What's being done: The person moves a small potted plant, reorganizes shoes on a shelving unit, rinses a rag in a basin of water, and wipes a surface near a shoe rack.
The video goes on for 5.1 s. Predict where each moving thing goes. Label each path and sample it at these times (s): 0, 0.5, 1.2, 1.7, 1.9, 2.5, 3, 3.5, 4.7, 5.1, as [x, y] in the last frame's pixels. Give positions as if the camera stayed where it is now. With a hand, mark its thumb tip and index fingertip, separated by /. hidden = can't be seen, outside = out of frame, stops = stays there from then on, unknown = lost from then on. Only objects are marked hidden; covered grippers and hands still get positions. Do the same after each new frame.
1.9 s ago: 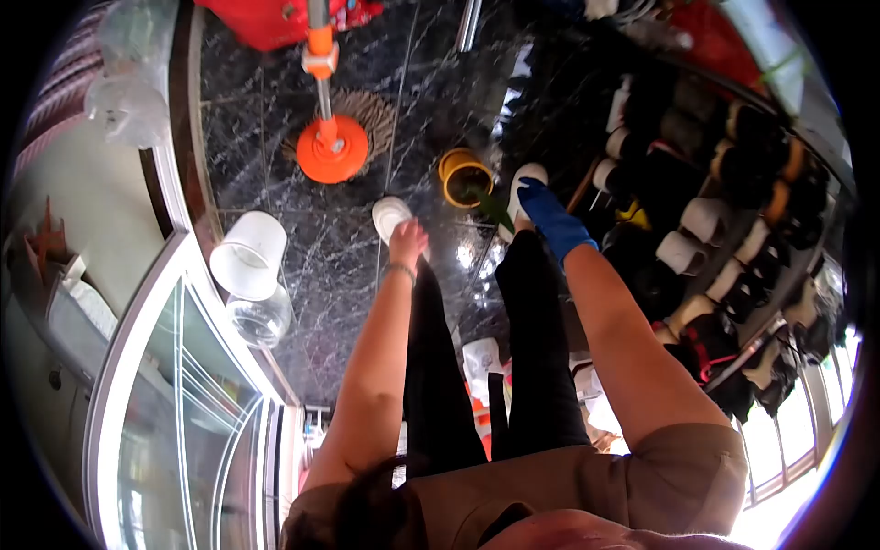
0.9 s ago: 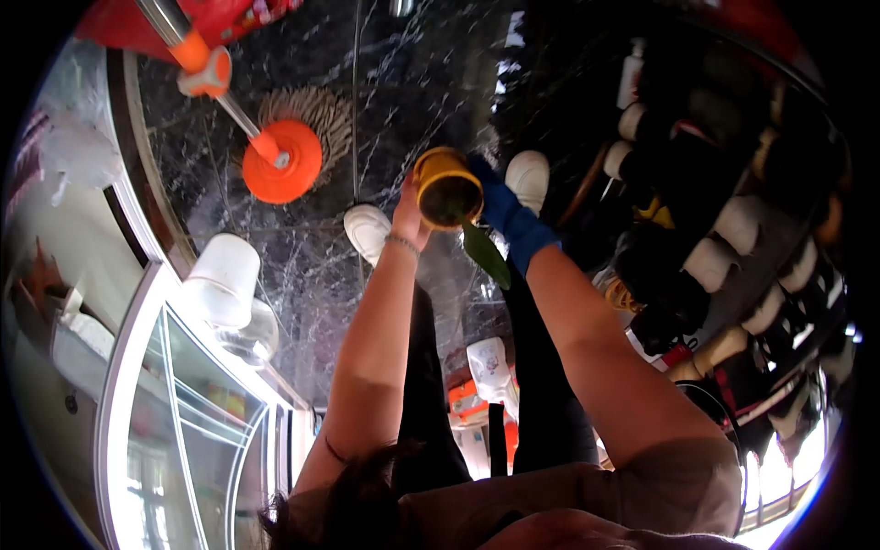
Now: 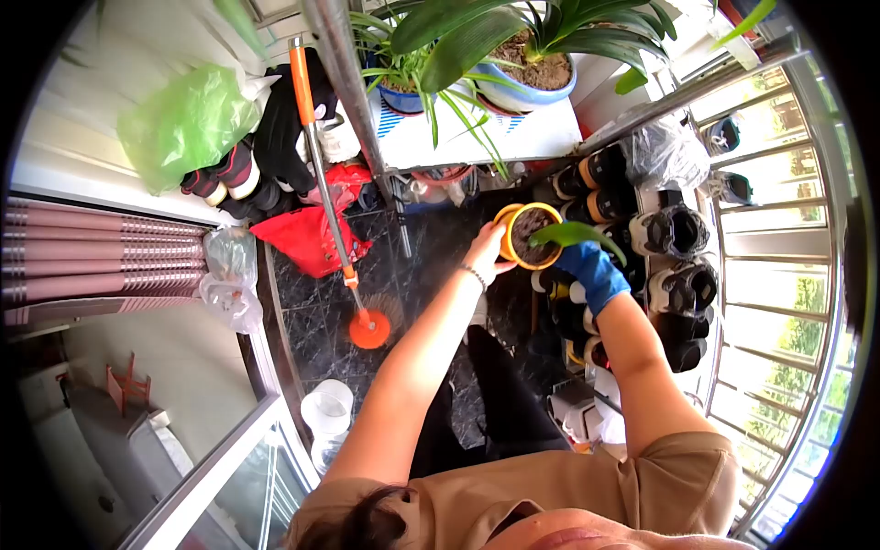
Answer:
small yellow potted plant: [531, 235] [545, 155] [559, 154] [559, 133] stops
left hand: [502, 223]/[504, 222] [519, 143]/[520, 147] [533, 130]/[537, 140] [524, 125]/[522, 122] [489, 234]/[487, 219] [295, 420]/[295, 421] [378, 441]/[373, 436] [357, 424]/[353, 418] [428, 481]/[422, 471] [452, 476]/[444, 470]
right hand: [535, 246]/[531, 229] [548, 169]/[547, 149] [561, 168]/[561, 152] [545, 159]/[557, 143] [535, 215]/[542, 207] [566, 460]/[568, 443] [590, 476]/[582, 468] [559, 512]/[559, 512] outside outside

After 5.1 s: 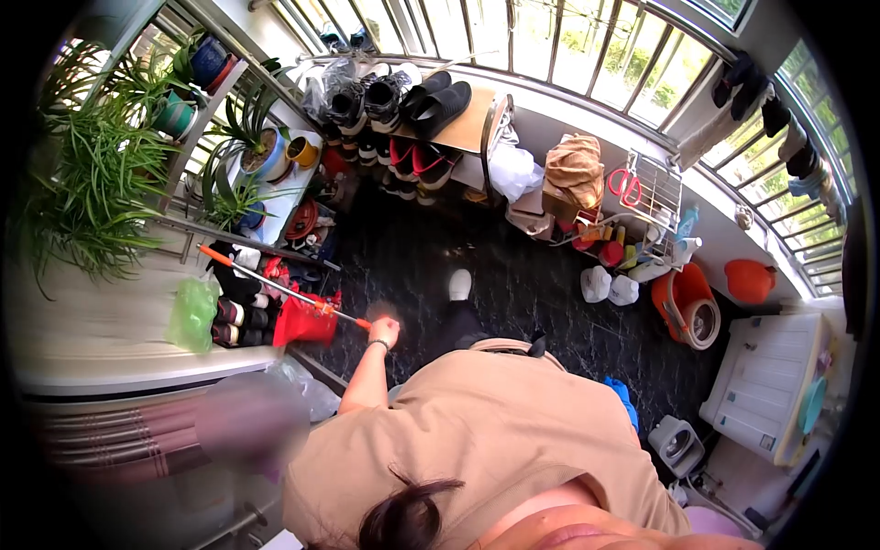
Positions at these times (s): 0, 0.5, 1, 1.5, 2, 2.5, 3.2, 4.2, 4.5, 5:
white plastic clothes hanger: [443, 65] [443, 65] [443, 65] [443, 65] [458, 52] [461, 55] [455, 56] [388, 98] [393, 98] [399, 102]
left hand: [397, 319]/[395, 322] [422, 99]/[418, 90] [477, 98]/[477, 93] [496, 89]/[490, 89] [497, 98]/[492, 93] [496, 100]/[491, 94] [431, 55]/[436, 57] [360, 103]/[346, 96] [361, 106]/[341, 96] [372, 144]/[373, 151]
right hand: [598, 383]/[602, 386] [575, 316]/[577, 325] [563, 227]/[568, 236] [524, 83]/[525, 85] [491, 36]/[489, 46] [497, 47]/[495, 50] [461, 42]/[462, 39] [418, 92]/[432, 70] [434, 99]/[450, 84] [499, 135]/[506, 129]

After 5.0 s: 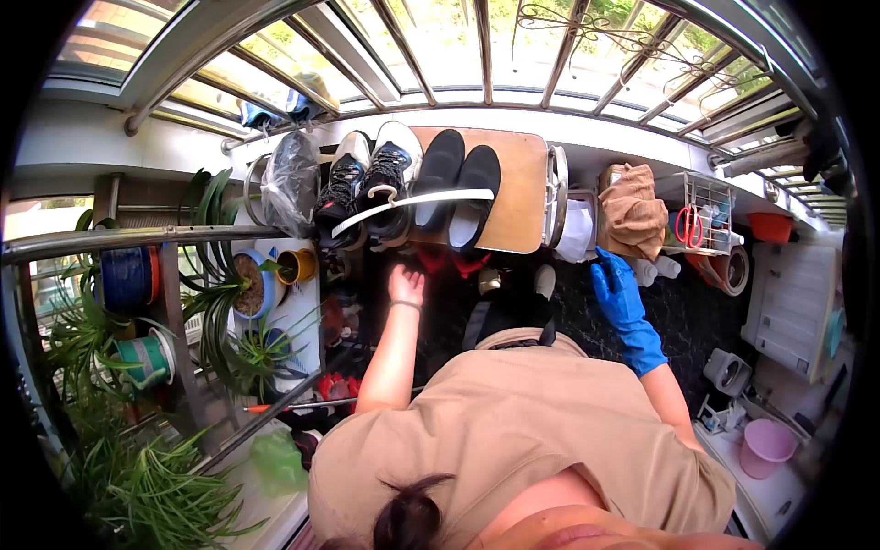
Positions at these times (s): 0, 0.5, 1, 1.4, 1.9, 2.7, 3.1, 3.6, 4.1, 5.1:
beige cleaning rag: hidden hidden hidden hidden hidden [782, 198] [782, 198] [783, 194] [798, 286] [480, 418]
left hand: [397, 262]/[398, 262] [403, 242]/[405, 238] [413, 235]/[413, 235] [417, 243]/[415, 242] [411, 268]/[412, 267] [554, 320]/[548, 319] [567, 305]/[562, 305] [627, 360]/[621, 359] [722, 327]/[717, 312] [477, 421]/[470, 387]
right hand: [598, 270]/[601, 253] [548, 283]/[548, 273] [557, 257]/[555, 249] [560, 236]/[561, 230] [604, 264]/[605, 260] [736, 306]/[736, 298] [769, 260]/[771, 252] [779, 193]/[778, 186] [788, 269]/[785, 257] [489, 387]/[482, 373]

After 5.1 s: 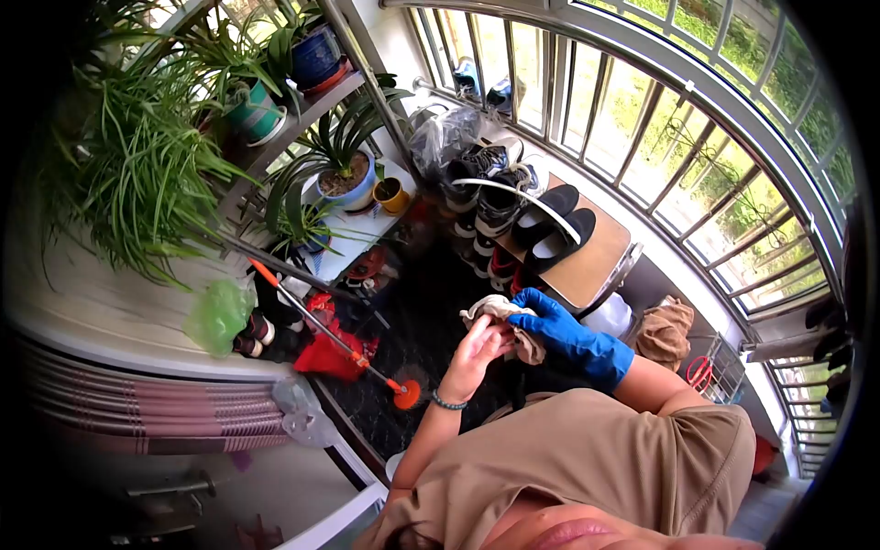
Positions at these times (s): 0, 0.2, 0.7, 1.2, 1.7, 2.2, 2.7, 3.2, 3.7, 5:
beige cleaning rag: [503, 323] [521, 211] [507, 128] [477, 110] [449, 100] [462, 128] hidden hidden hidden hidden
clear plastic bag of shoes: [443, 140] [443, 140] [447, 133] [458, 142] [446, 152] [448, 153] [436, 164] [437, 161] [443, 157] [444, 155]
left hand: [492, 334]/[500, 313] [438, 260]/[447, 254] [438, 127]/[430, 115] [435, 129]/[436, 119] [428, 128]/[431, 123] [432, 135]/[436, 127] [426, 151]/[431, 142] stops
right hand: [516, 319]/[515, 310] [531, 214]/[531, 210] [533, 127]/[530, 130] [500, 114]/[502, 117] [453, 105]/[456, 105] [451, 99]/[451, 101] [460, 104]/[463, 108] [466, 116]/[471, 122] [450, 106]/[453, 104] [471, 121]/[471, 126]

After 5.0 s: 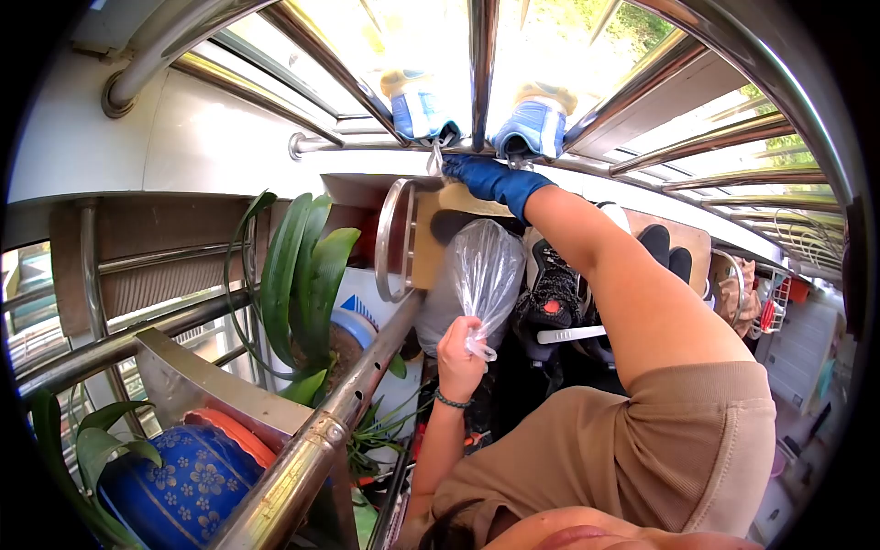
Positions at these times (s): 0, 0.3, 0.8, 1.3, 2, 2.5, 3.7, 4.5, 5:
beige cleaning rag: hidden hidden [531, 195] [551, 188] hidden hidden [597, 187] [668, 208] [696, 217]
clear plastic bag of shoes: [474, 282] [477, 282] [479, 272] [478, 240] stops
left hand: [480, 336]/[477, 324] [474, 331]/[472, 322] [471, 309]/[469, 300] [490, 277]/[465, 244] [614, 335]/[625, 284] [609, 328]/[619, 282] [604, 327]/[606, 288] [590, 325]/[605, 288] [663, 365]/[682, 335]
right hand: [446, 167]/[445, 168] [491, 174]/[487, 171] [529, 186]/[535, 179] [571, 188]/[561, 174] [644, 193]/[638, 186] [668, 200]/[666, 195] [610, 191]/[602, 182] [674, 201]/[669, 204] [698, 230]/[690, 213]

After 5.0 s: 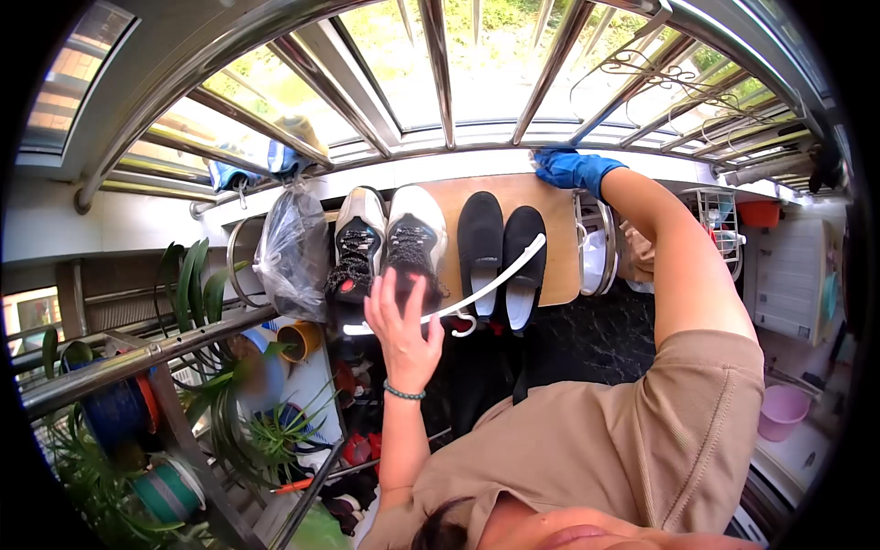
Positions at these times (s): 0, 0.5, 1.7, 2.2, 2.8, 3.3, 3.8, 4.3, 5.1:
beige cleaning rag: [536, 161] hidden hidden hidden hidden hidden hidden hidden [632, 200]
left hand: [432, 318]/[424, 280] [506, 337]/[511, 313] [578, 302]/[581, 287] [570, 309]/[575, 295] [552, 331]/[555, 317] [553, 320]/[555, 306] [552, 314]/[555, 300] [556, 313]/[559, 301] [564, 338]/[569, 327]
right hand: [540, 173]/[532, 161] [555, 162]/[552, 157] [697, 147]/[697, 144] [634, 134]/[633, 131] [549, 138]/[537, 125] [510, 151]/[492, 145] [489, 145]/[484, 143] [533, 160]/[520, 159] [634, 196]/[636, 191]

